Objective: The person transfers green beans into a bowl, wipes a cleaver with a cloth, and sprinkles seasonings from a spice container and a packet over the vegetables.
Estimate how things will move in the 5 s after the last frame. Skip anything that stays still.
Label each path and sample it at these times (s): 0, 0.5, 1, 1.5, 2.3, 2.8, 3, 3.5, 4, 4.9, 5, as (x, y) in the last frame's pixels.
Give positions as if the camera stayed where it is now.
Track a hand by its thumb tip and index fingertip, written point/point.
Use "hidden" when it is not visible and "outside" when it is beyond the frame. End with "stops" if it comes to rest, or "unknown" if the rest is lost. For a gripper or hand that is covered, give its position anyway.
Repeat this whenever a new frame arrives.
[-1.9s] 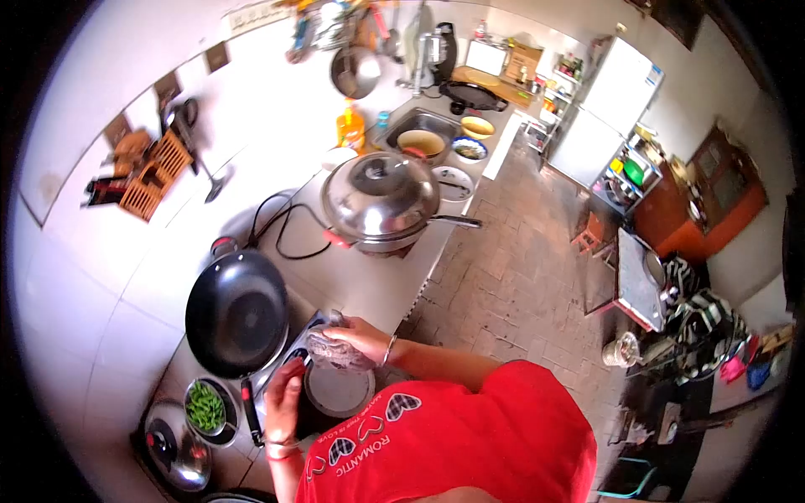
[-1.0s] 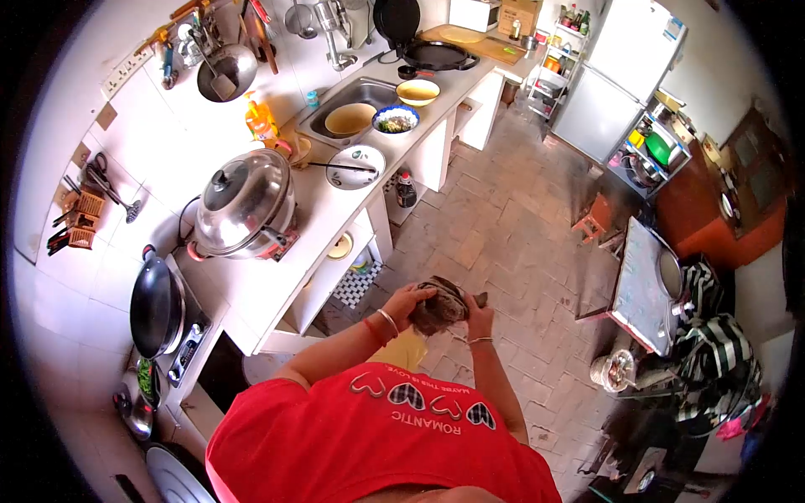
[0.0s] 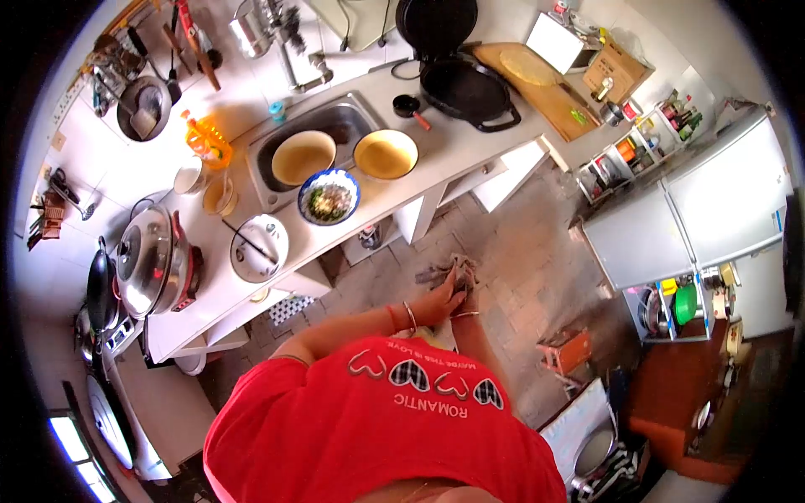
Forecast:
gray-brown dishcloth: (453, 277) (498, 216) (485, 187) (484, 120) (337, 36) (315, 69) (313, 69) (313, 69) (313, 69) hidden hidden
yellow enamel bowl with dark rim: (385, 155) (385, 155) (382, 146) (373, 73) (374, 81) stops
left hand: (464, 296)/(455, 264) (406, 193)/(404, 193) (377, 167)/(378, 165) (370, 87)/(373, 87) (380, 152)/(380, 154) (395, 273)/(396, 273) (373, 308)/(370, 309) (331, 363)/(327, 365) (262, 402)/(264, 398) (183, 433)/(183, 429) (172, 431)/(173, 427)
right hand: (467, 269)/(456, 262) (512, 203)/(497, 198) (491, 172)/(480, 175) (492, 103)/(478, 109) (337, 34)/(336, 30) (313, 73)/(309, 61) (328, 73)/(323, 66) (308, 283)/(304, 284) (222, 322)/(222, 322) (96, 381)/(102, 383) (95, 389)/(100, 389)

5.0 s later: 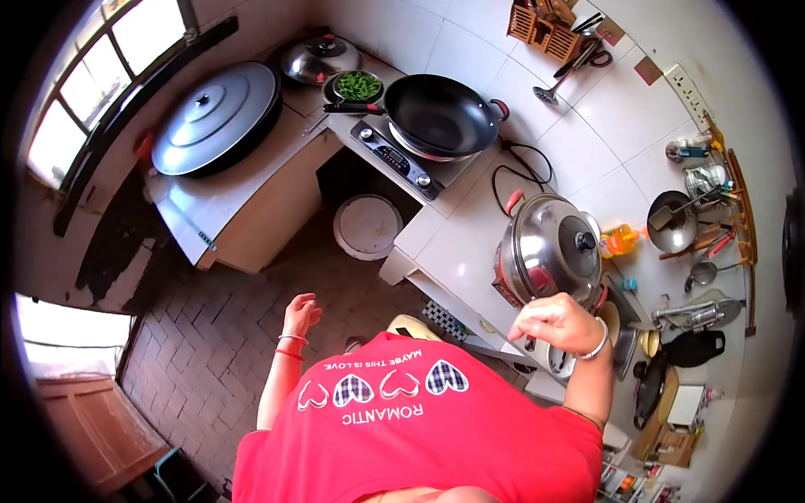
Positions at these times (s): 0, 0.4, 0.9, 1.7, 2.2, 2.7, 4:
left hand: (312, 302)/(314, 295) (309, 250)/(310, 246) (293, 203)/(298, 203) (286, 76)/(287, 69) (311, 74)/(313, 76) (313, 91)/(315, 92) (361, 158)/(360, 156)
right hand: (524, 326)/(522, 335) (459, 193)/(462, 205) (385, 191)/(389, 200) (411, 128)/(405, 130) (390, 189)/(387, 192) (404, 155)/(394, 160) (440, 139)/(443, 136)

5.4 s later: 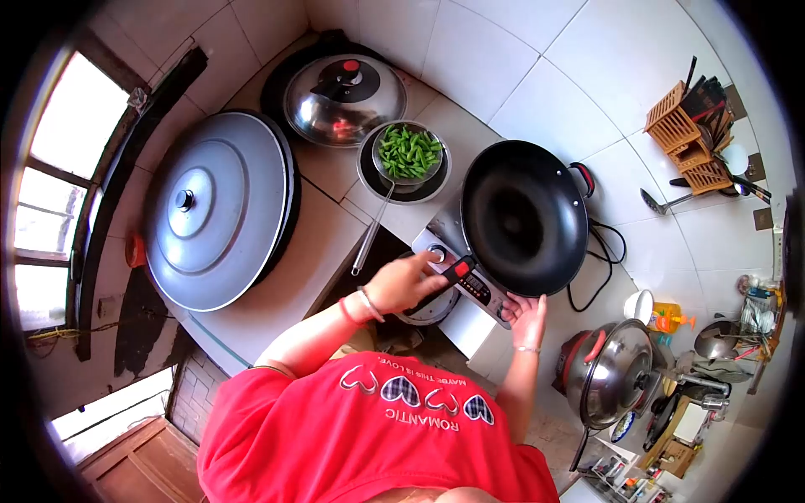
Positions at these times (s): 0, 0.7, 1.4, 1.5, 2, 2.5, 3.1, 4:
long-handled wire strainer: (409, 155) (407, 154) (375, 162) (363, 183) (304, 319) (248, 339) (249, 330) (253, 336)
stainless steel bowl: (404, 163) (401, 163) (367, 179) (356, 210) (293, 358) (249, 353) stops
cut green beans: (409, 152) (406, 152) (374, 158) (362, 181) (301, 317) (244, 336) (246, 327) (253, 334)
left hand: (441, 279)/(438, 264) (370, 178)/(375, 183) (342, 213)/(354, 215) (332, 242)/(345, 237) (285, 385)/(290, 372) (248, 379)/(253, 371) (222, 377)/(223, 374) (216, 357)/(213, 351)
right hand: (540, 295)/(521, 292) (364, 229)/(360, 227) (357, 270)/(361, 278) (355, 297)/(358, 302) (345, 423)/(349, 424) (293, 433)/(298, 437) (272, 443)/(275, 448) (281, 435)/(287, 439)

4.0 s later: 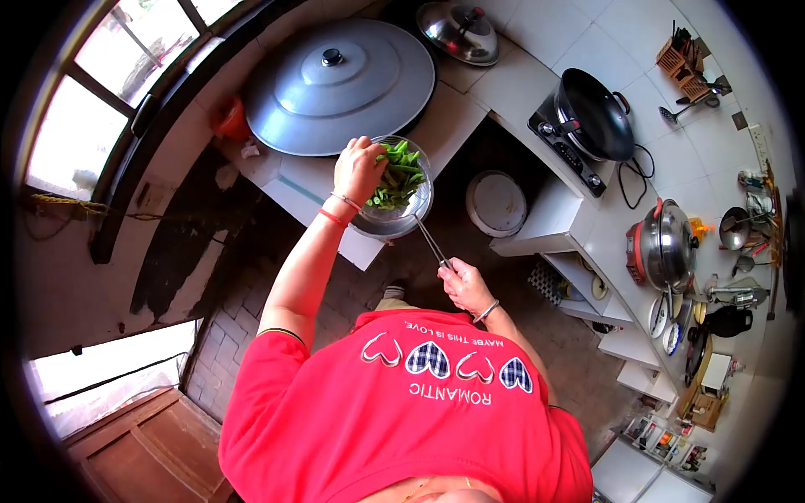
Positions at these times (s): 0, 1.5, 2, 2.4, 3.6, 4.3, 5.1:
long-handled wire strainer: (394, 179) (444, 177) (609, 296) (646, 394) (691, 372) (689, 333) (685, 327)
cut green beans: (396, 175) (425, 173) (578, 273) (623, 375) (668, 364) (667, 316) (658, 318)
pair of black chopsticks: hidden hidden hidden hidden (656, 304) (645, 345) (644, 332)
single green bean piece: hidden (524, 434) (654, 465) hidden hidden hidden hidden
left hand: (383, 161)/(383, 153) (513, 401)/(526, 396) (653, 452)/(658, 457) (662, 467)/(662, 464) (653, 316)/(651, 307) (644, 355)/(643, 355) (645, 341)/(643, 341)
right hand: (442, 269)/(445, 278) (460, 275)/(463, 285) (544, 358)/(539, 365) (582, 423)/(576, 426) (653, 405)/(650, 408) (667, 366)/(666, 369) (673, 359)/(675, 357)

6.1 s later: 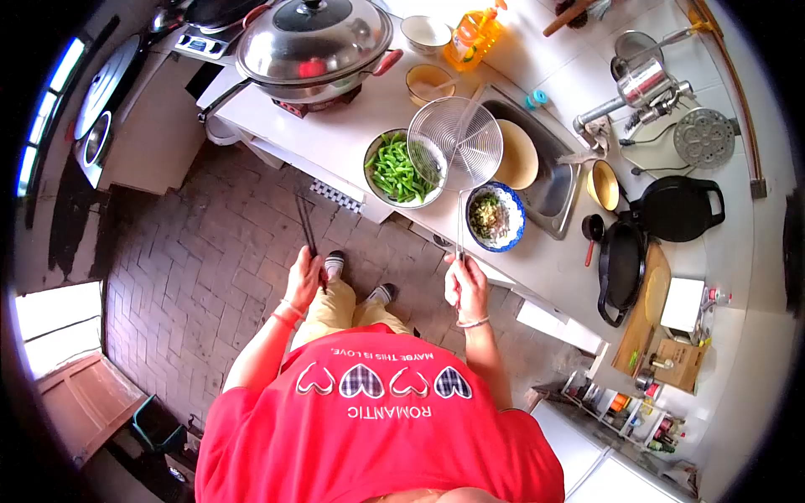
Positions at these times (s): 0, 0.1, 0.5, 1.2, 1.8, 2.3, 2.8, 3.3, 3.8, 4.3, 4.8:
long-handled wire strainer: (454, 145) (449, 145) (227, 209) (66, 279) (91, 335) (107, 405) (94, 376) (69, 307) (123, 360) (318, 461) (529, 385)
pair of black chopsticks: (308, 235) (289, 242) (216, 271) (151, 375) (123, 407) (139, 448) (85, 380) (91, 304) (153, 354) (262, 334) (296, 254)
left hand: (318, 258)/(318, 261) (297, 271)/(297, 274) (231, 287)/(233, 285) (164, 379)/(165, 376) (131, 406)/(134, 407) (139, 444)/(142, 440) (90, 387)/(88, 382) (94, 308)/(96, 306) (149, 366)/(153, 368) (247, 346)/(254, 347) (287, 269)/(283, 278)
right hand: (459, 261)/(449, 261) (454, 267)/(445, 267) (323, 285)/(327, 273) (102, 275)/(107, 282) (100, 310)/(98, 306) (106, 382)/(107, 377) (98, 360)/(100, 356) (87, 321)/(91, 324) (145, 382)/(149, 374) (347, 465)/(356, 459) (610, 344)/(610, 335)

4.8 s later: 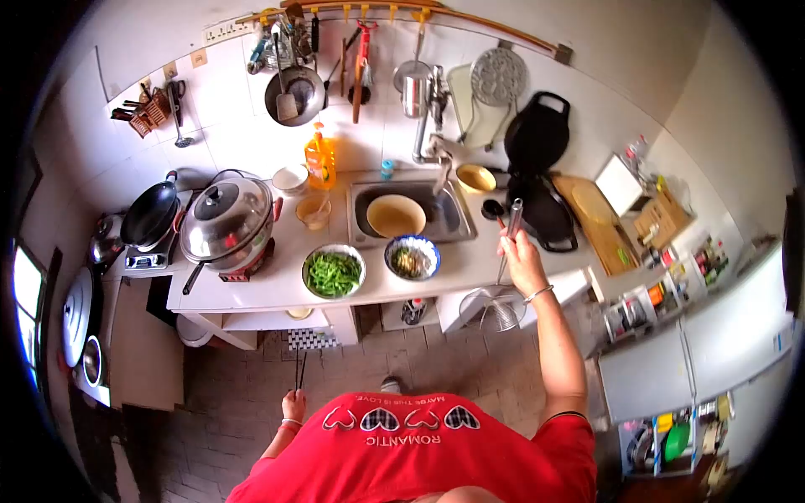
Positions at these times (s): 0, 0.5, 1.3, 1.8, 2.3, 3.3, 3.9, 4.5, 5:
long-handled wire strainer: (492, 309) (509, 136) (435, 74) (390, 112) (381, 110) (383, 113) (401, 106) (382, 106) (382, 106)
pair of black chopsticks: (299, 375) (298, 383) (378, 408) (382, 403) (386, 398) (394, 405) (383, 420) (393, 366) (404, 306)
left hand: (299, 389)/(301, 399) (308, 390)/(317, 400) (369, 346)/(381, 354) (367, 333)/(378, 341) (364, 330)/(375, 338) (363, 342)/(374, 349) (400, 422)/(411, 426) (372, 329)/(375, 331) (373, 299)/(383, 305)
right hand: (506, 234)/(505, 232) (508, 76)/(508, 79) (418, 25)/(417, 29) (385, 42)/(385, 52) (385, 40)/(386, 50) (384, 38)/(383, 49) (382, 47)/(383, 54) (425, 202)/(417, 201) (394, 294)/(400, 291)

